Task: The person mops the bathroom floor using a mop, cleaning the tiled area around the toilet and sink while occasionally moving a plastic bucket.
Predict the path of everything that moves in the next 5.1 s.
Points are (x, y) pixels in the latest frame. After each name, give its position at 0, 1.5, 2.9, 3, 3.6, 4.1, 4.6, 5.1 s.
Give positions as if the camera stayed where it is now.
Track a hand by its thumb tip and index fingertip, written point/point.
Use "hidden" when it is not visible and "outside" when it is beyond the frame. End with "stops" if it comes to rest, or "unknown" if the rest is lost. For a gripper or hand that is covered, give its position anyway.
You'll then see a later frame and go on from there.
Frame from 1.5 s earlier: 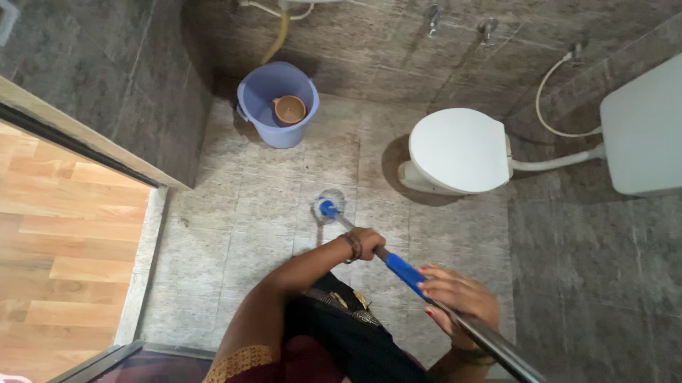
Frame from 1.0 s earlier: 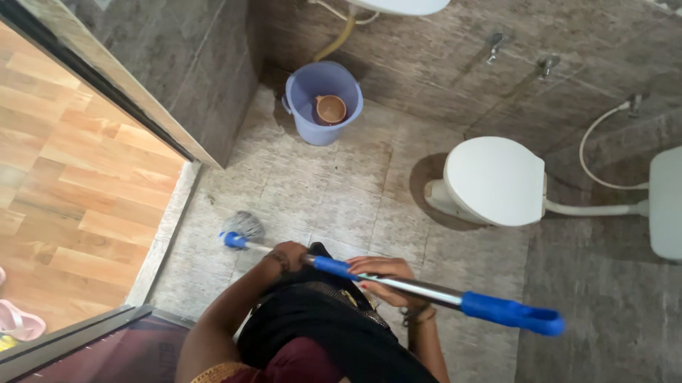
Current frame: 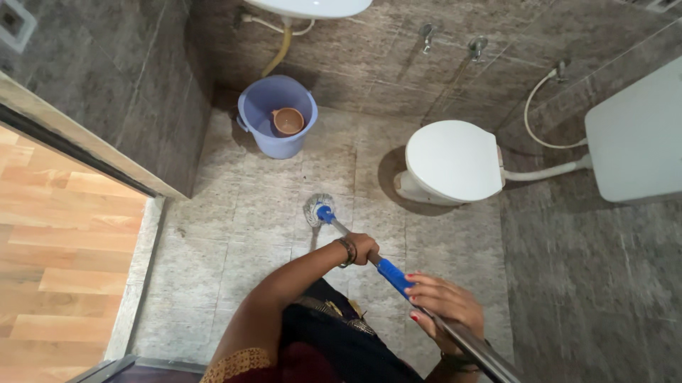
mop with blue and steel handle: (394, 277) (346, 260) (391, 282) (407, 281) (342, 275) (368, 280) (437, 298) (341, 272)
left hand: (363, 258)/(370, 258) (329, 242)/(335, 241) (346, 265)/(351, 263) (366, 261)/(371, 258) (313, 273)/(311, 272) (319, 282)/(318, 277) (395, 278)/(401, 276) (320, 271)/(322, 268)
right hand: (405, 315)/(412, 300) (342, 302)/(345, 296) (411, 300)/(416, 288) (417, 300)/(424, 291) (370, 286)/(369, 281) (405, 285)/(403, 272) (456, 317)/(464, 303) (372, 294)/(368, 287)

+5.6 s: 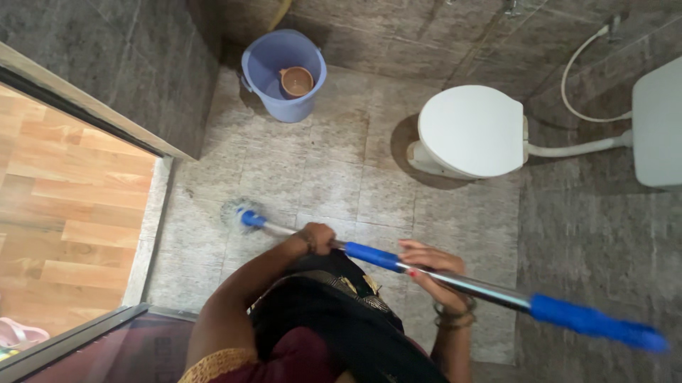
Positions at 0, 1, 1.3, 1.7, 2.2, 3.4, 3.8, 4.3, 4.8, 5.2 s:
mop with blue and steel handle: (373, 256) (351, 231) (314, 230) (349, 230) (357, 227) (338, 216) (366, 244) (308, 213) (340, 250) (399, 329)
left hand: (327, 250)/(328, 246) (331, 228)/(332, 225) (287, 230)/(285, 226) (311, 222)/(314, 222) (353, 214)/(359, 214) (306, 207)/(309, 205) (345, 232)/(351, 230) (280, 207)/(279, 208) (299, 233)/(306, 233) (365, 282)/(370, 286)
right hand: (409, 272)/(404, 263) (373, 259)/(372, 251) (340, 244)/(335, 234) (371, 233)/(373, 219) (331, 224)/(343, 216) (341, 213)/(348, 198) (352, 249)/(363, 229) (318, 212)/(323, 189) (362, 259)/(367, 244) (420, 378)/(432, 347)

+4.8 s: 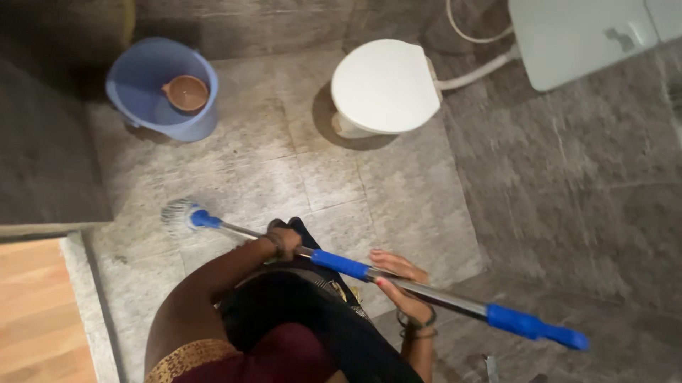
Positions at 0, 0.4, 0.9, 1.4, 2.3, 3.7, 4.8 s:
mop with blue and steel handle: (341, 265) (425, 316) (364, 271) (332, 271) (350, 249) (355, 255) (305, 195)
left hand: (289, 257)/(295, 253) (370, 276)/(375, 276) (327, 255)/(331, 253) (289, 256)/(293, 254) (332, 228)/(339, 227) (317, 228)/(320, 227) (283, 175)/(286, 173)
right hand: (376, 280)/(375, 263) (478, 374)/(477, 343) (407, 321)/(403, 306) (372, 307)/(370, 292) (345, 294)/(352, 280) (389, 292)/(388, 267) (307, 225)/(310, 217)

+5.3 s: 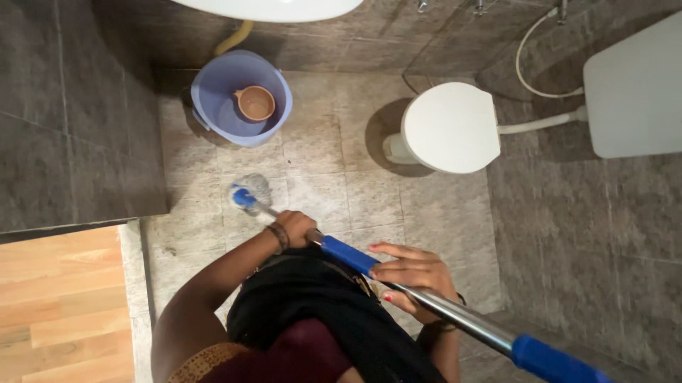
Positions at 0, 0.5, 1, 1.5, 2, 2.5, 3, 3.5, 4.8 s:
mop with blue and steel handle: (350, 255) (302, 233) (385, 279) (451, 363) (437, 324) (384, 318) (323, 310) (389, 370) (340, 334)
left hand: (309, 238)/(307, 235) (262, 206)/(263, 201) (340, 244)/(345, 240) (411, 307)/(416, 307) (405, 297)/(412, 293) (347, 289)/(349, 286) (273, 288)/(277, 284) (340, 320)/(345, 317) (299, 298)/(300, 292)
right hand: (380, 299)/(376, 275) (334, 284)/(330, 272) (431, 334)/(427, 321) outside outside/(480, 381) outside/(427, 367) (367, 357)/(365, 338) outside outside

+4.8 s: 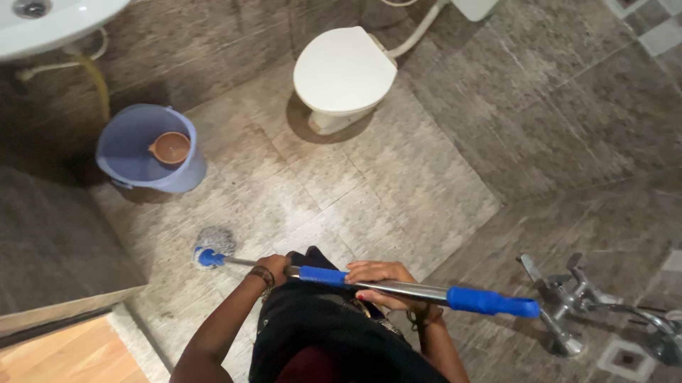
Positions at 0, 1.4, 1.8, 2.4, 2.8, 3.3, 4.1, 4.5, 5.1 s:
mop with blue and steel handle: (323, 276) (320, 258) (313, 269) (414, 284) (396, 255) (307, 262) (411, 284) (416, 276) (307, 266)
left hand: (290, 275)/(290, 271) (295, 253)/(295, 254) (274, 273)/(276, 270) (372, 260)/(376, 257) (366, 243)/(375, 238) (281, 261)/(280, 258) (364, 267)/(368, 265) (383, 261)/(389, 259) (285, 260)/(290, 248)
right hand: (357, 297)/(350, 282) (353, 287)/(344, 274) (351, 285)/(344, 273) (444, 337)/(441, 309) (410, 296)/(412, 282) (344, 284)/(335, 273) (457, 319)/(447, 299) (429, 319)/(429, 299) (339, 289)/(331, 280)

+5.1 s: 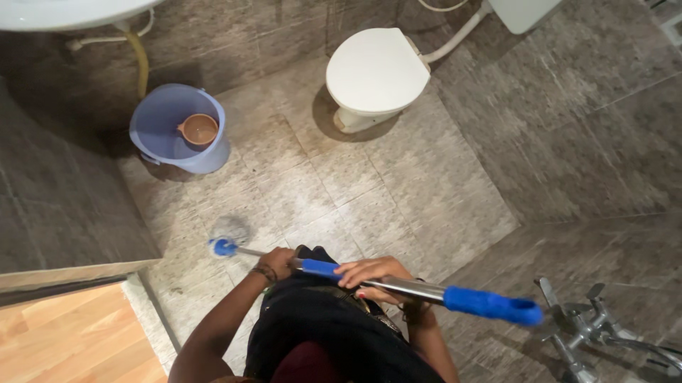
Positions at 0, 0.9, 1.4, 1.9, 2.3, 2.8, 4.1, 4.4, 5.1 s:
mop with blue and steel handle: (321, 269) (438, 284) (391, 256) (317, 271) (367, 274) (419, 259) (349, 268) (415, 255) (388, 239)
left hand: (297, 260)/(303, 249) (403, 264)/(409, 264) (358, 250)/(362, 248) (283, 275)/(286, 271) (323, 272)/(326, 269) (386, 240)/(391, 237) (314, 268)/(313, 265) (375, 246)/(377, 243) (346, 237)/(350, 236)
right hand: (355, 297)/(348, 287) (464, 318)/(464, 301) (424, 278)/(420, 262) (342, 292)/(333, 273) (400, 285)/(395, 276) (436, 284)/(442, 270) (380, 275)/(372, 272) (441, 271)/(433, 261) (409, 241)/(396, 224)

